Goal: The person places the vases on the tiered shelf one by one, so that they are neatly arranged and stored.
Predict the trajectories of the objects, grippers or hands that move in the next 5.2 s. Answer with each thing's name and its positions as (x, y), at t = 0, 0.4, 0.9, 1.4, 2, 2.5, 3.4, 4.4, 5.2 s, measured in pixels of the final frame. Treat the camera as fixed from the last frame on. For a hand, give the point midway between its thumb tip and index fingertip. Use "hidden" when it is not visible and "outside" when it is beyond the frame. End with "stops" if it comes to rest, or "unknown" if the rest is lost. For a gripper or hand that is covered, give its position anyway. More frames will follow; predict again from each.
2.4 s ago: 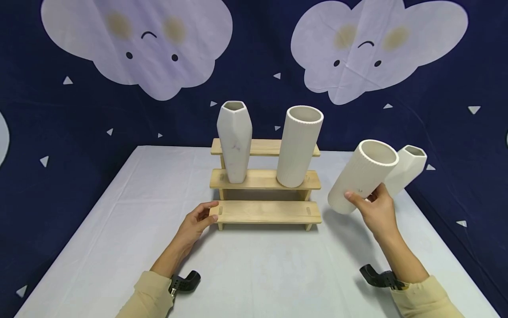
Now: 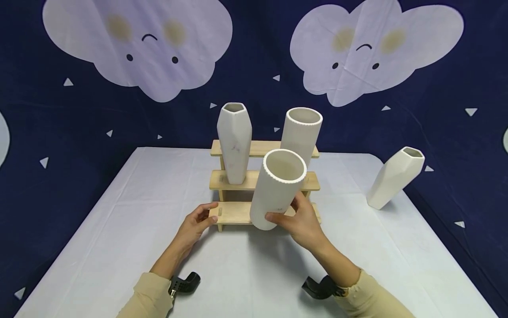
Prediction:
white ribbed cylindrical vase: (278, 188) (265, 187) (252, 186) (244, 187) (239, 186) (235, 185) stops
right hand: (272, 200) (261, 198) (249, 198) (243, 199) (238, 198) (235, 196) (237, 193) (248, 194) (269, 197)

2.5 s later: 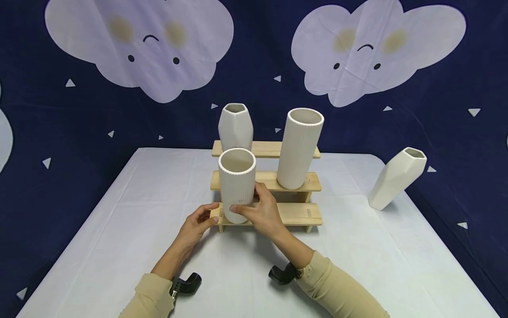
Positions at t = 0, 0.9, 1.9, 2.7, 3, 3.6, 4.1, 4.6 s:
right hand: (236, 196) (238, 194) (249, 194) (271, 198) (283, 197) (318, 192) (349, 190) (369, 193)

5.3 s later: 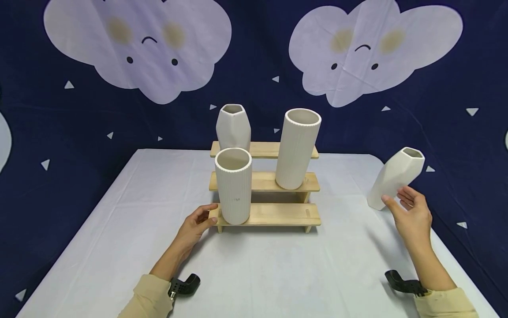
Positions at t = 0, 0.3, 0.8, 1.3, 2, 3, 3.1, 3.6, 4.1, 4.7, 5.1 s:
white faceted vase: (396, 178) (396, 178) (396, 178) (396, 178) (396, 178) (396, 178) (397, 178) (393, 178) (387, 179) (380, 182) (373, 183)
right hand: (397, 191) (407, 191) (411, 185) (405, 180) (398, 179) (397, 181) (397, 182) (392, 181) (385, 183) (376, 187) (369, 190)

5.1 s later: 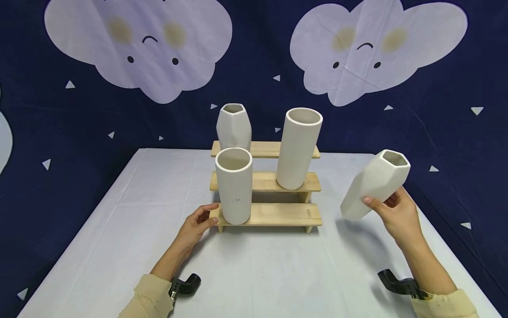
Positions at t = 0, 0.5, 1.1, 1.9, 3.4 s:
white faceted vase: (375, 184) (366, 185) (344, 186) (315, 186) (300, 187)
right hand: (371, 190) (361, 192) (341, 192) (314, 192) (299, 193)

